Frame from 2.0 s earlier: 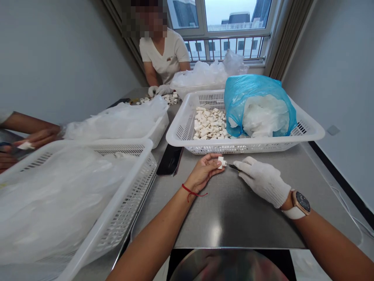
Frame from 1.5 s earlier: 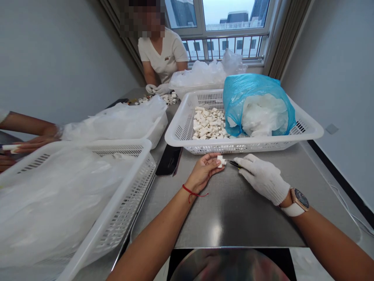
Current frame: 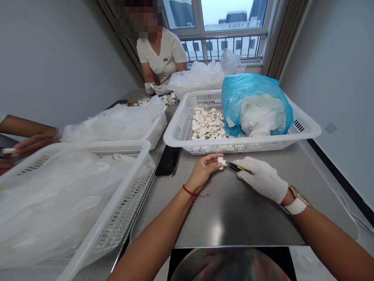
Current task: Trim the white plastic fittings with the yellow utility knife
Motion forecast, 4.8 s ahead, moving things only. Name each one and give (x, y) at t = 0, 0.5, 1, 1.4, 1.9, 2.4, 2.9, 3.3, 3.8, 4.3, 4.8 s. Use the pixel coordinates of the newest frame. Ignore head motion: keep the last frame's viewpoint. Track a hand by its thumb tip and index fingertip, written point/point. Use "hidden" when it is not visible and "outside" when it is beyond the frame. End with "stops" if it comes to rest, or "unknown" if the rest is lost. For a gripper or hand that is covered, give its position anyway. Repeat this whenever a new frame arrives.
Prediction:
yellow utility knife: (240, 169) (251, 182) (240, 163) (238, 162) (237, 163) (238, 163) (237, 163) (235, 163) (231, 165) (228, 166) (227, 169)
left hand: (224, 164)/(223, 156) (224, 163)/(222, 157) (224, 161)/(223, 157) (222, 160)/(222, 155) (222, 160)/(222, 155) (222, 160)/(223, 156) (223, 161)/(223, 156) (223, 160)/(222, 157) (222, 159)/(220, 160) (221, 159)/(214, 164) (221, 159)/(213, 165)
right hand: (240, 172)/(232, 165) (240, 174)/(233, 171) (241, 167)/(236, 158) (241, 167)/(235, 158) (241, 167)/(235, 158) (241, 167)/(236, 158) (241, 168)/(235, 158) (240, 168)/(234, 160) (239, 169)/(233, 161) (241, 172)/(231, 165) (241, 174)/(231, 167)

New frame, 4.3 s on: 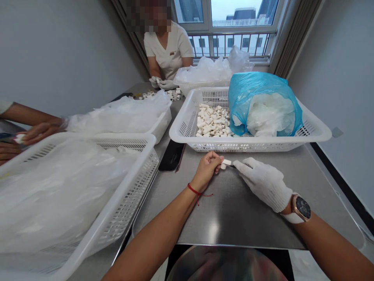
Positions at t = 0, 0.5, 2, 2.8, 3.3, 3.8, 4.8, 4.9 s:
yellow utility knife: (234, 165) (232, 168) (281, 174) stops
white plastic fitting: (226, 163) (225, 165) (231, 165) (239, 166) (233, 169) (235, 167) stops
left hand: (225, 157)/(218, 162) (226, 157)/(217, 164) (230, 162)/(225, 166) (235, 174)/(240, 173) (234, 162)/(236, 171) (239, 170)/(236, 167) (238, 168)/(234, 163) (239, 169)/(235, 164)
right hand: (245, 172)/(235, 164) (245, 174)/(235, 166) (243, 167)/(239, 163) (243, 167)/(241, 165) (238, 174)/(235, 175) (239, 167)/(243, 176) (240, 166)/(239, 168) (240, 166)/(240, 169)

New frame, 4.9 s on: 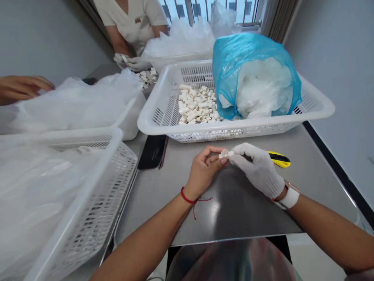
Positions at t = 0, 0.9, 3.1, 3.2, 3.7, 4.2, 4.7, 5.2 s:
white plastic fitting: (225, 155) (227, 154) hidden hidden hidden (245, 160) (225, 178) hidden
clear plastic bag: hidden hidden (262, 94) (261, 92) (248, 126) (235, 159) (223, 190) (215, 169)
left hand: (230, 160)/(225, 154) (227, 160)/(221, 158) (260, 98)/(252, 91) (260, 88)/(245, 88) unknown
right hand: (231, 156)/(231, 160) (241, 147)/(249, 149) unknown

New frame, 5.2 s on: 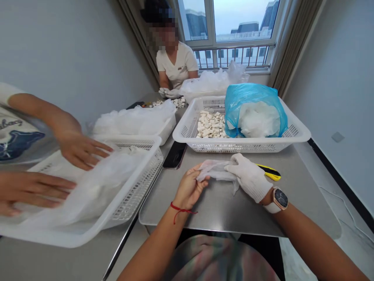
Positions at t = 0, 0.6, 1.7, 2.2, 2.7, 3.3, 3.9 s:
clear plastic bag: (217, 171) (219, 175) (297, 260) (312, 263) (327, 265) hidden hidden
left hand: (207, 175)/(210, 164) (198, 175)/(193, 171) (259, 246)/(258, 239) (284, 270)/(280, 252) (254, 280)/(259, 270) (182, 155)/(187, 151) (200, 137)/(203, 132)
right hand: (232, 171)/(228, 174) (235, 170)/(237, 171) (335, 270)/(333, 263) unknown

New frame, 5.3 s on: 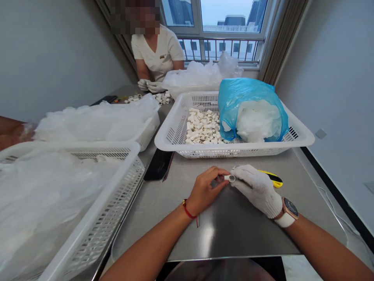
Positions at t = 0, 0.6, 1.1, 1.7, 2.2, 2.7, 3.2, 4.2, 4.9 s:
yellow utility knife: (270, 178) (270, 178) (270, 178) (270, 178) (270, 178) (270, 178) (270, 178) (254, 175) (239, 170)
white plastic fitting: (230, 178) (229, 178) (229, 178) (230, 179) (229, 177) (228, 178) (229, 178) (225, 171) (215, 168)
left hand: (228, 182)/(229, 176) (230, 183)/(230, 178) (230, 183)/(231, 178) (229, 181)/(231, 177) (230, 181)/(230, 177) (230, 182)/(231, 177) (230, 182)/(229, 176) (225, 175)/(223, 169) (215, 167)/(218, 163)
right hand: (233, 183)/(229, 177) (234, 183)/(230, 178) (234, 183)/(230, 178) (234, 184)/(230, 176) (235, 182)/(231, 175) (233, 183)/(229, 179) (233, 184)/(230, 173) (239, 177)/(235, 170) (241, 177)/(237, 167)

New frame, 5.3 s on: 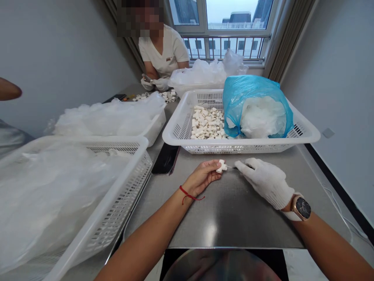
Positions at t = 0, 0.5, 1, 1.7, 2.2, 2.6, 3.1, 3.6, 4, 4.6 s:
yellow utility knife: (236, 168) (236, 167) (236, 169) (238, 168) (239, 168) (234, 170) (234, 172) (237, 169) (238, 171) (245, 167)
left hand: (223, 165)/(225, 162) (224, 165)/(225, 162) (224, 166)/(225, 161) (226, 166)/(225, 160) (227, 167)/(226, 159) (226, 165)/(224, 167) (226, 170)/(225, 161) (228, 169)/(222, 163) (228, 171)/(222, 166) (226, 166)/(223, 161)

